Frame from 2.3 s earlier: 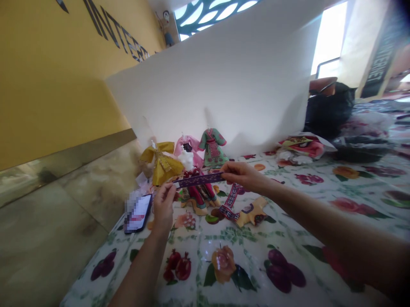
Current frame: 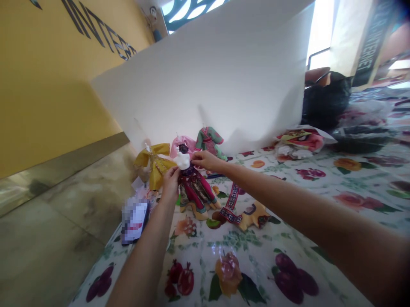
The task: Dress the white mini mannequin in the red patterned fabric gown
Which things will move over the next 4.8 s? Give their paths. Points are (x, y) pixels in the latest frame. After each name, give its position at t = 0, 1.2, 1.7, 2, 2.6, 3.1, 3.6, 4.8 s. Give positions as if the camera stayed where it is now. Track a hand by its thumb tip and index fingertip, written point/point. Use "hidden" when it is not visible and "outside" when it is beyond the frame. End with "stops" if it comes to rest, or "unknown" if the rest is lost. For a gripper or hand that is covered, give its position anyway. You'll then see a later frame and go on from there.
purple patterned fabric sash: (186, 171) (189, 172) (189, 171) (189, 171) (188, 174) (194, 181) (243, 223) (253, 242)
left hand: (183, 168)/(181, 167) (186, 165)/(185, 166) (187, 166)/(185, 166) (187, 166)/(185, 165) (181, 167)/(178, 168) (175, 184)/(170, 184) (216, 231)/(211, 232) (221, 247)/(217, 253)
right hand: (191, 163)/(193, 164) (188, 166)/(190, 168) (189, 166)/(190, 166) (187, 166)/(187, 166) (192, 162)/(198, 162) (214, 169)/(219, 170) (262, 208)/(266, 209) (284, 234)/(290, 237)

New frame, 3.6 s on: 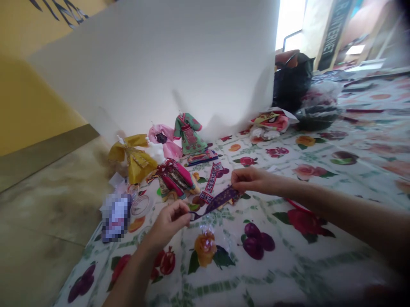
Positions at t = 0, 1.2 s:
purple patterned fabric sash: (217, 203) (226, 218)
left hand: (192, 214)/(188, 216) (199, 227)/(196, 233)
right hand: (232, 188)/(236, 188) (252, 207)/(256, 209)

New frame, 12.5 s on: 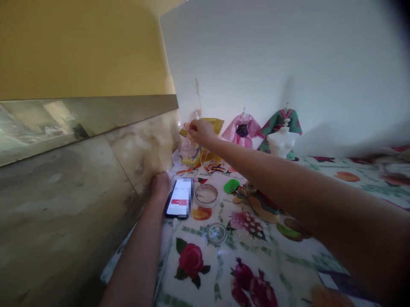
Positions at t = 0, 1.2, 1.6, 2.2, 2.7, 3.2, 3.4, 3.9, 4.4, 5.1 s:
bunch of sheer pink and orange ribbons: (189, 147) (286, 215) (314, 217) (324, 217) (372, 249) outside outside outside outside outside
pink tassel: hidden hidden hidden hidden (218, 164) (318, 202) (342, 219) outside stops
left hand: (167, 180)/(167, 180) (170, 174)/(169, 173) (194, 177)/(193, 175) unknown
right hand: (193, 129)/(190, 133) (296, 194)/(292, 203) (333, 205)/(321, 213) (343, 209)/(331, 217) (376, 226)/(352, 229) outside outside outside outside outside

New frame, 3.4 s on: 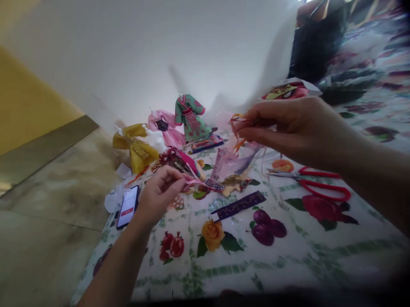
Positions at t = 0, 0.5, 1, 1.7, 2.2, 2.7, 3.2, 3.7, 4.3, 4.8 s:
bunch of sheer pink and orange ribbons: (232, 158) (244, 157) (233, 167) (222, 180) (217, 177) (215, 179) (215, 176) (215, 179) (211, 176) (214, 179)
pink tassel: (193, 182) (238, 230) stops
left hand: (185, 180)/(182, 182) (226, 223)/(228, 209) (216, 184)/(208, 183) (211, 191)/(213, 194) (206, 192)/(208, 195) (205, 192)/(206, 194) (202, 190)/(203, 191) (204, 191)/(206, 194) (201, 189)/(202, 191) (202, 190)/(202, 192)
right hand: (239, 134)/(240, 137) (243, 139)/(245, 143) (229, 145)/(232, 150) (219, 159)/(221, 159) (223, 163)/(230, 166) (220, 162)/(221, 168) (234, 171)/(223, 161) (220, 156)/(211, 155) (222, 151)/(220, 157) (221, 165)/(218, 167)

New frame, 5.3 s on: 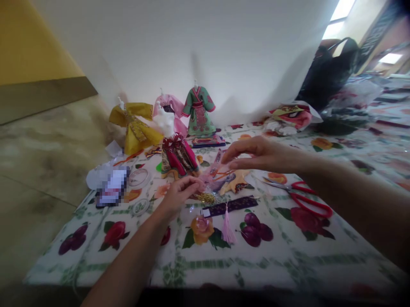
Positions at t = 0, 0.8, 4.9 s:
bunch of sheer pink and orange ribbons: (213, 177) (214, 170) (205, 174)
left hand: (203, 184)/(202, 186) (203, 185)/(202, 184) (110, 170)/(109, 168)

